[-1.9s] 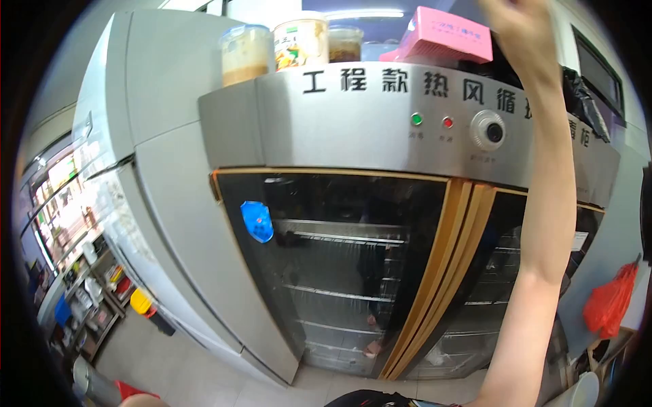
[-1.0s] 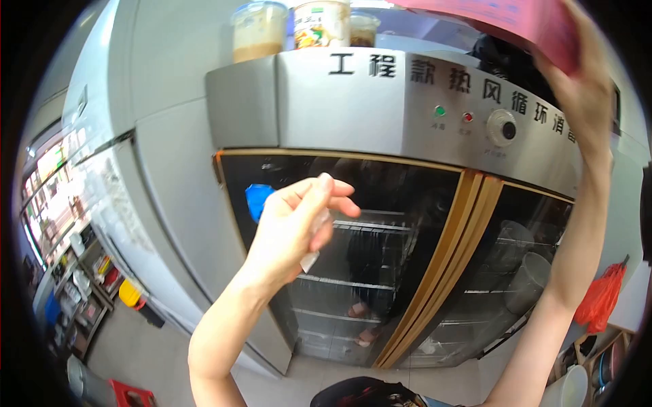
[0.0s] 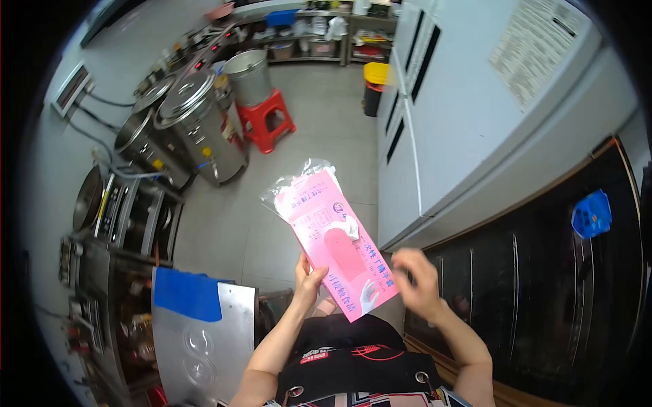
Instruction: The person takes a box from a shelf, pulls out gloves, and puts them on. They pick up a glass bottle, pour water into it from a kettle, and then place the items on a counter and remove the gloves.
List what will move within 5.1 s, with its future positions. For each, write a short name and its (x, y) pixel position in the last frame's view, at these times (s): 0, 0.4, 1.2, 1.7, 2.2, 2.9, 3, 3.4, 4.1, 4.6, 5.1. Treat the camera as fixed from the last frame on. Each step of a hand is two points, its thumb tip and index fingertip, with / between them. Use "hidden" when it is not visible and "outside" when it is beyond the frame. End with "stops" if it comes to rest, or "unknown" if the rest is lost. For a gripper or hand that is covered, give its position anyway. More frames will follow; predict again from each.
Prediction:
pink glove box: (334, 242) (310, 256) (293, 258) (284, 245) (287, 248) (292, 253) (291, 255) (295, 257) (312, 256) (319, 250) (316, 236)
white disposable gloves: (348, 227) (303, 254) (306, 222) (326, 285) (339, 286) (328, 286) (329, 288) (322, 288) (309, 258) (323, 250) (321, 249)
left hand: (325, 266)/(321, 248) (309, 285)/(290, 263) (291, 285)/(272, 264) (290, 277)/(269, 258) (295, 280)/(271, 259) (297, 285)/(274, 264) (298, 286)/(275, 265) (299, 286)/(275, 266) (309, 286)/(290, 265) (313, 283)/(297, 258) (313, 268)/(294, 243)
right hand: (386, 282)/(391, 265) (320, 252)/(319, 247) (317, 214)/(306, 212) (298, 250)/(298, 248) (299, 255)/(297, 252) (297, 259)/(302, 256) (300, 259)/(305, 257) (308, 249)/(307, 246) (323, 258)/(327, 254) (343, 253)/(344, 251) (333, 279)/(337, 275)

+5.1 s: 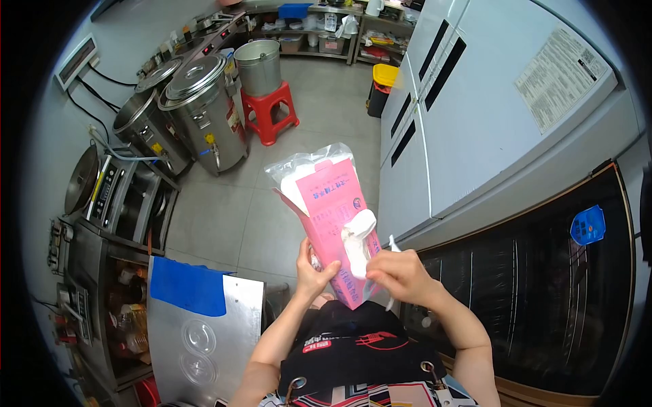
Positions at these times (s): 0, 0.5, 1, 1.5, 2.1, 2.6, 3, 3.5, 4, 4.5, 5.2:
pink glove box: (339, 229) (345, 229) (360, 229) (371, 237) (372, 237) (379, 248) (378, 241) (386, 242) (405, 252) (431, 280) hidden
white disposable gloves: (359, 242) (370, 233) (393, 239) (412, 242) (416, 249) (424, 228) (463, 257) (412, 293) (414, 299) (431, 340) hidden
left hand: (339, 261)/(319, 235) (350, 265)/(326, 240) (358, 267)/(336, 235) (365, 271)/(349, 240) (364, 266)/(351, 239) (366, 269)/(359, 245) (359, 260)/(361, 238) (373, 270)/(369, 243) (386, 284)/(386, 247) (407, 291)/(416, 263) unknown
right hand: (370, 272)/(374, 268) (375, 235)/(386, 238) (413, 227)/(417, 230) (435, 218)/(436, 220) (434, 236)/(434, 233) (455, 212)/(453, 215) (459, 235)/(458, 227) (415, 262)/(409, 256) (412, 270)/(413, 264) (427, 308)/(420, 301) unknown

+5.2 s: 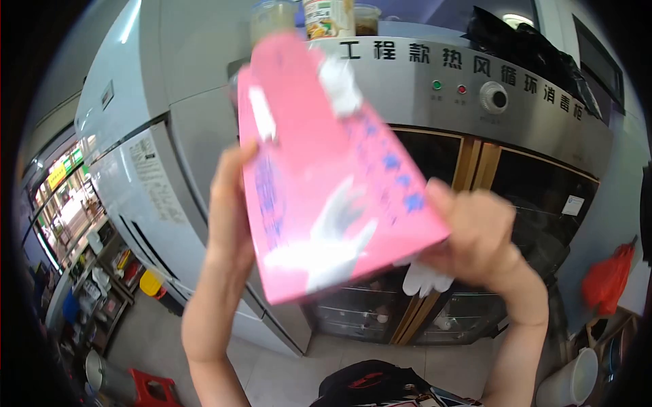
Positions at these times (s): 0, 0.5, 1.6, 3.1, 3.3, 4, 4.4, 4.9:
pink glove box: (326, 183) (472, 14) hidden hidden hidden hidden hidden hidden
white disposable gloves: (428, 278) (523, 83) (211, 362) (96, 283) (95, 274) (97, 255) (110, 268) (120, 296)
left hand: (251, 140)/(282, 141) outside (200, 383)/(209, 379) (94, 298)/(91, 293) (95, 285)/(93, 280) (99, 253)/(100, 253) (105, 273)/(106, 271) (122, 294)/(124, 293)
right hand: (410, 240)/(423, 185) (499, 31)/(505, 5) (187, 338)/(189, 342) (98, 275)/(97, 277) (97, 269)/(96, 270) (97, 254)/(98, 253) (109, 276)/(108, 275) (118, 301)/(120, 297)

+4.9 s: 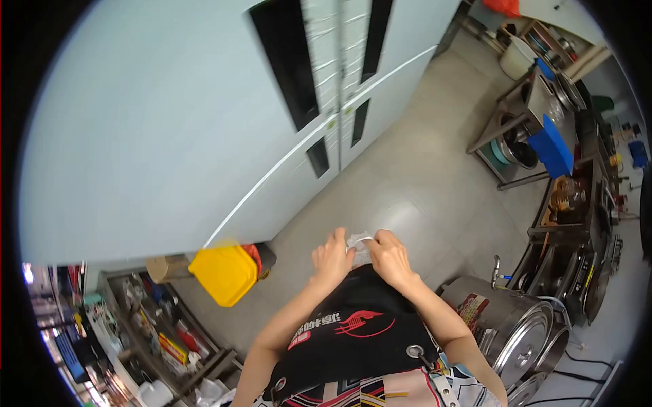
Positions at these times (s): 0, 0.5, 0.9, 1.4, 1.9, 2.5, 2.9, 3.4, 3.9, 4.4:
white disposable gloves: (360, 246) (440, 172) (488, 130) (510, 92) (513, 50) (518, 20) (522, 16) (511, 2) outside outside
left hand: (351, 245)/(349, 236) (448, 175)/(448, 174) (491, 133)/(490, 132) (511, 92)/(509, 92) (523, 51)/(523, 52) (523, 24)/(524, 24) (527, 16)/(528, 16) (516, 0)/outside outside outside
right hand: (374, 251)/(369, 241) (446, 180)/(441, 181) (488, 140)/(484, 136) (513, 98)/(511, 94) (511, 57)/(510, 54) (520, 22)/(519, 20) (524, 20)/(520, 16) outside outside outside

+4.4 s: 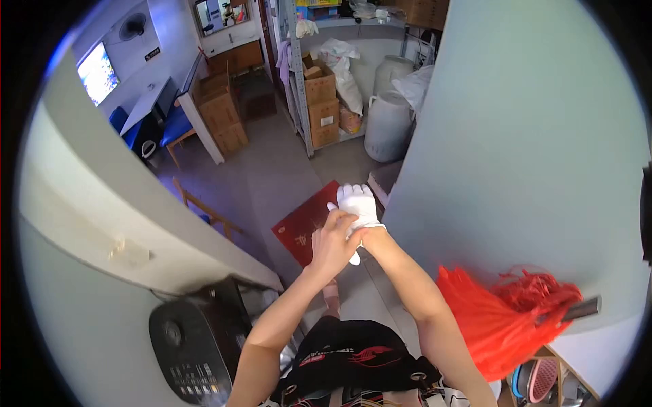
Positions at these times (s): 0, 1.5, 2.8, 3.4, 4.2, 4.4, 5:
glass bottle with gold lid: hidden hidden hidden hidden (295, 121) (324, 161) (397, 375)
left hand: (363, 231)/(357, 222) (355, 34)/(355, 30) (332, 30)/(331, 27) (307, 42)/(305, 40) (316, 133)/(313, 150) (332, 164)/(348, 193) (395, 339)/(423, 363)
right hand: (330, 204)/(341, 192) (365, 21)/(368, 22) (296, 4)/(289, 2) outside (295, 94)/(273, 94) (314, 132)/(300, 143) (404, 371)/outside

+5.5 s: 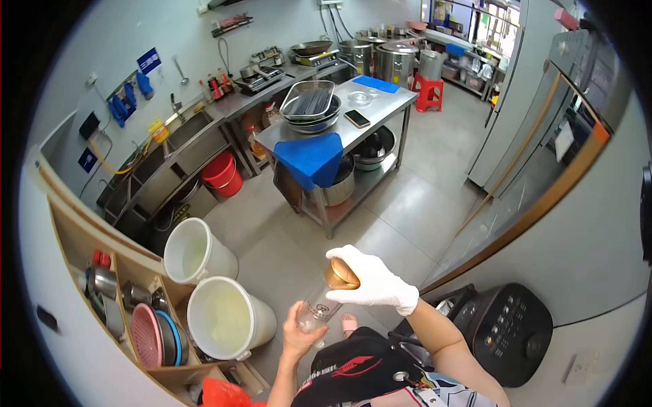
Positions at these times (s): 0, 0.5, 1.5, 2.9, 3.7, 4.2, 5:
white disposable gloves: hidden hidden (375, 116) (462, 55) (497, 64) (510, 71) (516, 73)
glass bottle with gold lid: (327, 295) (372, 152) (453, 75) (489, 57) (511, 63) (522, 68) (539, 83)
smartphone: (357, 118) (357, 118) (364, 105) (462, 53) (503, 65) (513, 70) (516, 72)
left hand: (327, 326)/(302, 301) (359, 184)/(351, 160) (372, 104)/(370, 112) (464, 53)/(462, 56) (502, 64)/(499, 66) (514, 71)/(511, 72) (516, 71)/(515, 72)
right hand: (332, 298)/(331, 256) (378, 137)/(386, 122) (453, 75)/(457, 72) (489, 57)/(493, 57) (511, 64)/(515, 64) (522, 68)/(526, 68) (538, 82)/(542, 83)

